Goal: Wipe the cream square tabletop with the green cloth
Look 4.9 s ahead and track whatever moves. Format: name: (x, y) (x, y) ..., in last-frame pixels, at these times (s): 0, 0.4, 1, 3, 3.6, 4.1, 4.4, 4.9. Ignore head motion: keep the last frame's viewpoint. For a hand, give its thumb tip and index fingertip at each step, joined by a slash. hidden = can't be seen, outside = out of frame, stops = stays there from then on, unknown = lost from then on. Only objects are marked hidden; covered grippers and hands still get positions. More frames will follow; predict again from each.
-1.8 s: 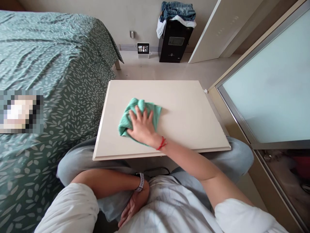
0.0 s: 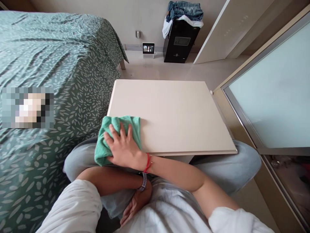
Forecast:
green cleaning cloth: (118, 137) (134, 138) (214, 136) (144, 96) (202, 104) (143, 104) (120, 112) (151, 106)
left hand: (124, 203)/(110, 216) (126, 207)/(114, 222) (131, 214)/outside unknown
right hand: (105, 155)/(103, 134) (126, 158)/(119, 137) (206, 137)/(207, 123) (137, 105)/(130, 94) (191, 102)/(194, 94) (132, 111)/(132, 98) (107, 123)/(105, 108) (141, 114)/(138, 99)

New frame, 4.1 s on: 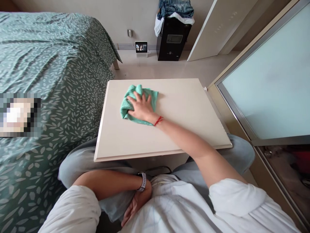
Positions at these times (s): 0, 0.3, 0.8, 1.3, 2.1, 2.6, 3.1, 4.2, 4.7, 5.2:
green cleaning cloth: (139, 104) (115, 114) (146, 106) (205, 112) (104, 130) (158, 116) (212, 120) (112, 143) (192, 136) (211, 116)
left hand: (128, 210)/(111, 222) (129, 212)/(113, 224) (133, 214)/outside (134, 217)/(122, 232) (133, 215)/outside (132, 211)/outside (133, 212)/outside (132, 211)/outside (133, 217)/outside (133, 215)/outside
right hand: (128, 112)/(126, 98) (103, 126)/(99, 111) (137, 114)/(133, 99) (197, 108)/(202, 100) (94, 144)/(88, 127) (149, 125)/(145, 109) (203, 116)/(208, 107) (111, 160)/(96, 149) (189, 149)/(178, 133) (202, 120)/(199, 106)

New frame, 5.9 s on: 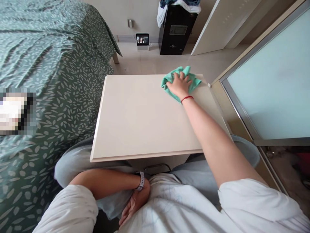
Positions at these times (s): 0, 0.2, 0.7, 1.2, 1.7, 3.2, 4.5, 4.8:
green cleaning cloth: (180, 83) (152, 82) (111, 103) (165, 91) (200, 102) (199, 108) (107, 144) (152, 138)
left hand: (128, 210)/outside (127, 211)/(110, 232) (124, 164)/(116, 161) (125, 207)/(111, 225) (128, 207)/outside (132, 214)/(119, 232) (117, 183)/(104, 185) (131, 210)/outside
right hand: (167, 84)/(171, 75) (137, 85)/(142, 75) (108, 115)/(97, 104) (157, 100)/(152, 86) (187, 100)/(192, 92) (190, 113)/(187, 100) (112, 153)/(92, 149) (150, 153)/(138, 137)

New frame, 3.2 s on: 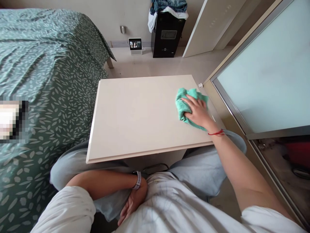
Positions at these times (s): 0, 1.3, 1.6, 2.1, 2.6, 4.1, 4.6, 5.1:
green cleaning cloth: (191, 107) (104, 146) (148, 137) (204, 125) (191, 90) (100, 152) (101, 101) (160, 80)
left hand: (131, 214)/(118, 232) (115, 185)/(102, 187) (131, 211)/outside (129, 210)/outside (117, 173)/(104, 173) (130, 214)/outside (128, 213)/outside (121, 171)/(110, 167)
right hand: (183, 112)/(180, 100) (109, 154)/(88, 151) (146, 152)/(134, 138) (197, 131)/(192, 117) (186, 91)/(186, 83) (105, 161)/(84, 169) (93, 108)/(87, 100) (152, 81)/(152, 73)

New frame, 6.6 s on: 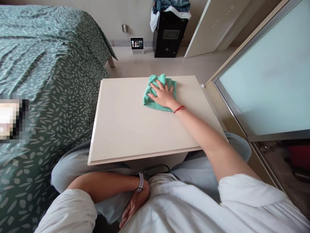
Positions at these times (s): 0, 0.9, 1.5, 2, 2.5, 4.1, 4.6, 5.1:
green cleaning cloth: (160, 93) (153, 98) (191, 110) (117, 124) (133, 120) (102, 145) (185, 136) (205, 106)
right hand: (147, 95)/(149, 84) (145, 102)/(140, 92) (178, 108)/(183, 99) (109, 140)/(100, 121) (134, 133)/(120, 121) (97, 161)/(82, 150) (176, 150)/(171, 132) (193, 108)/(194, 96)

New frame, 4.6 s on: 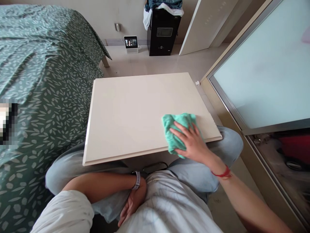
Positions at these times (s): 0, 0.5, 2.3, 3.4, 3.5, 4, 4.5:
green cleaning cloth: (180, 133) (198, 103) (102, 142) (191, 92) (191, 95) (137, 96) (98, 122)
left hand: (131, 214)/(116, 232) (130, 212)/outside (118, 193)/(105, 204) (128, 209)/outside (129, 210)/outside (130, 212)/outside (126, 208)/(119, 232)
right hand: (172, 147)/(166, 130) (188, 105)/(188, 93) (109, 153)/(88, 158) (181, 88)/(187, 82) (181, 91)/(188, 84) (123, 102)/(126, 89) (91, 135)/(82, 123)

